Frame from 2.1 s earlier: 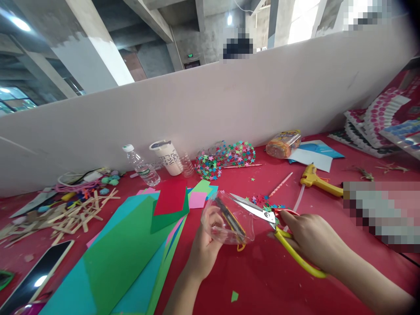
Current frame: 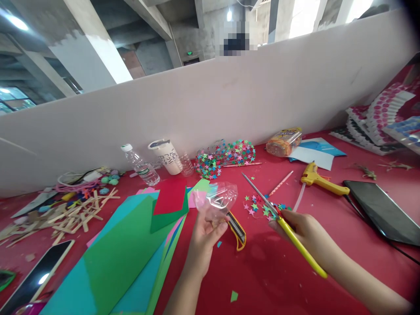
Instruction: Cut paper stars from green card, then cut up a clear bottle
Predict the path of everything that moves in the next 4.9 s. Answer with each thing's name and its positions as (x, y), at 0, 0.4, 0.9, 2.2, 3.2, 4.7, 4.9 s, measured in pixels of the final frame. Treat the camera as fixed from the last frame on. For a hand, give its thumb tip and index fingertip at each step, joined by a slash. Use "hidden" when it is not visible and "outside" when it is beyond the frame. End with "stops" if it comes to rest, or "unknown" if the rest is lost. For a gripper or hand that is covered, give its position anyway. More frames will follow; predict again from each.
clear plastic bottle top: (215, 202) (215, 216) (224, 214) (218, 218) (251, 244) (211, 207) (211, 203)
yellow and red handled scissors: (276, 214) (271, 224) (273, 216) (278, 211) (274, 212) (273, 218) (271, 219)
left hand: (225, 222)/(217, 206) (228, 224)/(218, 212) (228, 222)/(224, 217) (220, 219)/(217, 219) (237, 236)/(233, 221) (221, 218)/(219, 214) (221, 218)/(217, 215)
right hand: (269, 223)/(287, 233) (264, 232)/(285, 241) (270, 226)/(281, 233) (277, 219)/(281, 241) (267, 226)/(279, 233) stops

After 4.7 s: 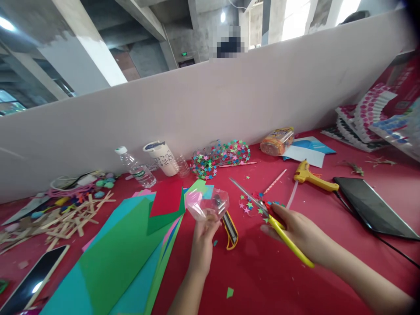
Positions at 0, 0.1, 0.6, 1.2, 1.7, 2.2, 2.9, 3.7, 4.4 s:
clear plastic bottle top: (207, 207) (206, 204) (204, 205) (189, 164) (192, 164) (181, 167) (193, 187) (200, 209) (223, 207)
yellow and red handled scissors: (266, 215) (265, 216) (265, 213) (275, 194) (274, 197) (268, 183) (262, 198) (255, 224) (250, 183)
left hand: (216, 217)/(214, 213) (216, 217)/(213, 215) (218, 216)/(210, 216) (202, 184)/(204, 183) (202, 187)/(206, 181) (198, 185)/(197, 183) (210, 201)/(199, 202) (204, 227)/(201, 222) (216, 218)/(212, 216)
right hand: (263, 226)/(274, 227) (263, 225)/(272, 228) (260, 223)/(266, 226) (267, 204)/(264, 203) (256, 210)/(272, 207) (259, 189)/(259, 187) (262, 205)/(272, 198) (260, 230)/(269, 227) (236, 195)/(246, 209)

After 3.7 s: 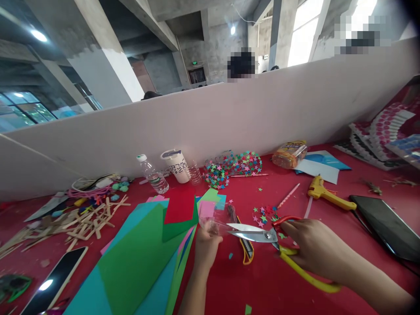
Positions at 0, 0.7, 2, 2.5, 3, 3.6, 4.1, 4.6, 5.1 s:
clear plastic bottle top: (216, 219) (242, 220) (247, 231) (219, 217) (224, 225) (225, 224) (226, 224) (226, 223) (232, 225)
yellow and red handled scissors: (273, 239) (270, 198) (266, 194) (271, 218) (270, 223) stops
left hand: (221, 238)/(218, 233) (234, 230)/(230, 227) (248, 240)/(243, 231) (227, 226)/(219, 222) (227, 227)/(219, 220) (225, 227)/(219, 223) stops
right hand: (279, 246)/(287, 243) (256, 209)/(266, 224) (261, 207)/(276, 217) (270, 223)/(283, 229) (269, 228)/(282, 232) stops

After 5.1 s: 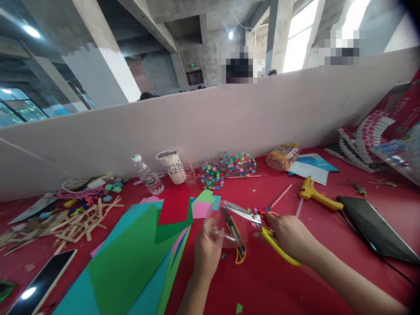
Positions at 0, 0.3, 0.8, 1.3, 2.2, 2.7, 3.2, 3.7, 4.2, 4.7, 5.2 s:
clear plastic bottle top: (225, 226) (225, 226) (229, 229) (228, 227) (216, 224) (213, 209) (210, 215) (208, 210) (207, 211) (215, 218) (222, 223)
left hand: (219, 229)/(215, 224) (220, 228)/(216, 225) (222, 233)/(219, 224) (224, 231)/(220, 228) (227, 232)/(219, 225) (224, 227)/(218, 220) (221, 225)/(215, 223) (220, 223)/(220, 222) (216, 224)/(223, 227) (220, 224)/(214, 219) (220, 227)/(214, 222)
right hand: (259, 227)/(271, 231) (257, 229)/(269, 232) (261, 228)/(269, 232) (260, 228)/(268, 233) (259, 220)/(273, 230) (256, 219)/(274, 229) (256, 222)/(271, 232) (257, 223)/(271, 233) (256, 223)/(271, 234) (256, 229)/(269, 234) (257, 228)/(268, 231)

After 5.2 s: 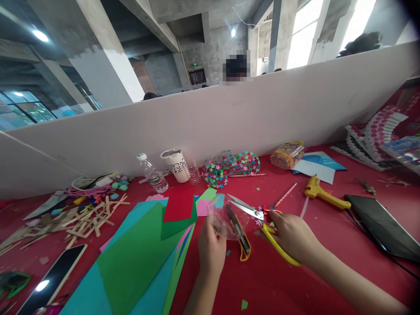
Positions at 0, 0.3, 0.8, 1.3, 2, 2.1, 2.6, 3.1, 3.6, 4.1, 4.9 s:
clear plastic bottle top: (226, 220) (229, 218) (230, 220) (233, 223) (216, 208) (216, 204) (213, 206) (218, 216) (219, 218) stops
left hand: (224, 224)/(218, 219) (226, 226)/(221, 221) (224, 225)/(220, 219) (224, 226)/(220, 218) (227, 224)/(226, 217) (225, 222)/(227, 218) (226, 222)/(220, 217) (220, 221)/(217, 220) stops
right hand: (262, 226)/(273, 228) (261, 225)/(273, 229) (261, 227)/(271, 229) (262, 224)/(274, 228) (262, 216)/(277, 229) (260, 218)/(275, 230) (260, 218)/(276, 230) (260, 225)/(272, 228) stops

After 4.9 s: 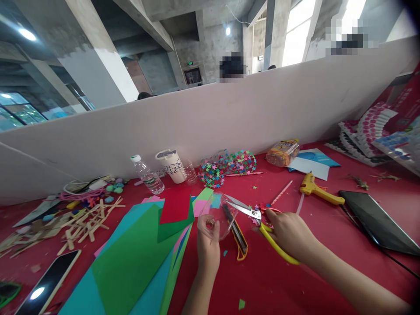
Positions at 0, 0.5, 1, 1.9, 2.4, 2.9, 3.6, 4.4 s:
clear plastic bottle top: (217, 220) (216, 220) (221, 222) (224, 223) (222, 225) (213, 221) (209, 206) (202, 206)
left hand: (217, 221)/(214, 220) (215, 221)/(213, 221) (219, 221)/(216, 221) (223, 225)/(219, 222) (224, 233)/(221, 229) (222, 233)/(219, 228) (218, 221)/(220, 229) (210, 219)/(205, 211)

